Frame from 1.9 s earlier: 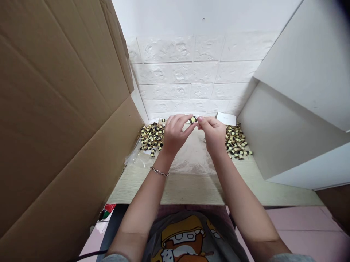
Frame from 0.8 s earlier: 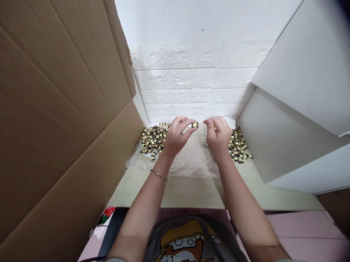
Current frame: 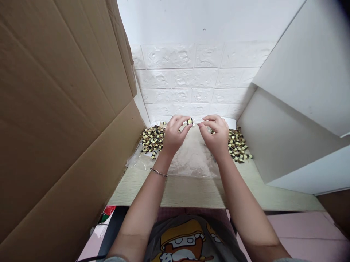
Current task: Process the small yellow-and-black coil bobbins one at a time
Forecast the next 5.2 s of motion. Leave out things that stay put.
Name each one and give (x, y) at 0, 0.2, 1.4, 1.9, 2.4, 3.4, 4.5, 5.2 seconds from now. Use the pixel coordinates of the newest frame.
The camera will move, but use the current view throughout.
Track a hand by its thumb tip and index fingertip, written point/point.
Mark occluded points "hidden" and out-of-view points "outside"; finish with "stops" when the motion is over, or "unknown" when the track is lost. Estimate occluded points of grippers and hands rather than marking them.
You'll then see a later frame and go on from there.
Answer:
left hand: (191, 125)/(190, 119) (192, 126)/(191, 119) (192, 128)/(193, 123) (193, 130)/(192, 126) (194, 128)/(192, 123) (194, 127)/(192, 120) (195, 129)/(194, 122) (196, 130)/(194, 124)
right hand: (200, 124)/(199, 127) (198, 125)/(197, 125) (202, 125)/(199, 125) (199, 127)/(196, 127) (206, 126)/(202, 127) (202, 124)/(201, 126) (208, 120)/(206, 121) (204, 122)/(202, 126)

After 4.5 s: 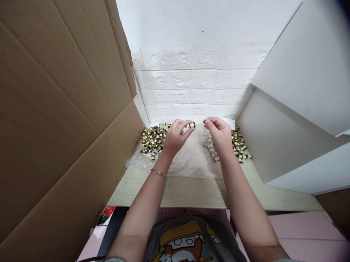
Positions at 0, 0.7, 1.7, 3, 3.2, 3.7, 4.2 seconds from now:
left hand: (194, 130)/(193, 123) (195, 131)/(194, 124) (198, 134)/(188, 118) (199, 132)/(194, 128) (199, 132)/(194, 129) (196, 131)/(194, 128) (192, 129)/(188, 128)
right hand: (207, 121)/(205, 122) (203, 122)/(201, 126) (202, 123)/(201, 128) (200, 124)/(200, 131) (198, 125)/(199, 131) (193, 130)/(192, 130) (194, 126)/(192, 129)

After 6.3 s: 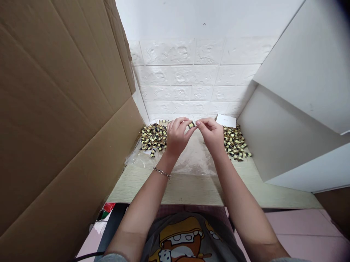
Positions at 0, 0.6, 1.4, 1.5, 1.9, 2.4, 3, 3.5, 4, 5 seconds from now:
small yellow-and-black coil bobbin: (191, 125) (192, 125) (193, 127) (193, 127) (193, 127) (193, 125) (184, 122) (187, 124) (189, 125) (189, 127)
left hand: (196, 128)/(192, 123) (197, 128)/(192, 125) (198, 128)/(193, 125) (198, 128)/(193, 125) (197, 128)/(193, 125) (195, 127)/(194, 124) (181, 118)/(186, 122) (183, 120)/(190, 124) (185, 121)/(192, 126) unknown
right hand: (198, 122)/(197, 124) (198, 122)/(199, 128) (198, 122)/(200, 126) (198, 122)/(199, 127) (197, 122)/(199, 128) (195, 122)/(196, 128) (196, 122)/(196, 127) (192, 128)/(191, 126) (190, 128)/(189, 125) (192, 128)/(192, 126)

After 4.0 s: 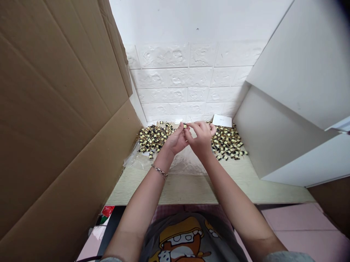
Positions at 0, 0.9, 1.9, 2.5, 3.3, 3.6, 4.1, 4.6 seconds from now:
small yellow-and-black coil bobbin: (185, 126) (186, 127) (193, 124) (192, 126) (185, 122) stops
right hand: (187, 129)/(186, 126) (189, 129)/(189, 127) (196, 125)/(195, 127) (194, 125)/(192, 128) (194, 123)/(192, 124) (194, 123)/(192, 125) (193, 125)/(192, 127) (196, 122)/(194, 125)

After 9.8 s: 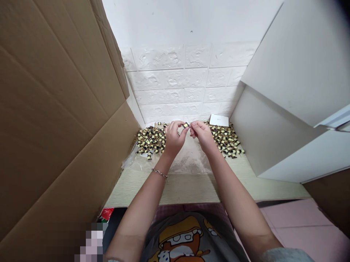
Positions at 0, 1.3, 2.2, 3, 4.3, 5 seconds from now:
left hand: (188, 128)/(186, 125) (186, 126)/(184, 122) (184, 126)/(186, 124) (185, 125)/(187, 126) (185, 128)/(180, 135) (186, 132)/(181, 138)
right hand: (192, 122)/(190, 128) (189, 124)/(187, 130) (189, 126)/(185, 129) (190, 124)/(187, 128) (187, 130)/(187, 134) (188, 130)/(187, 134)

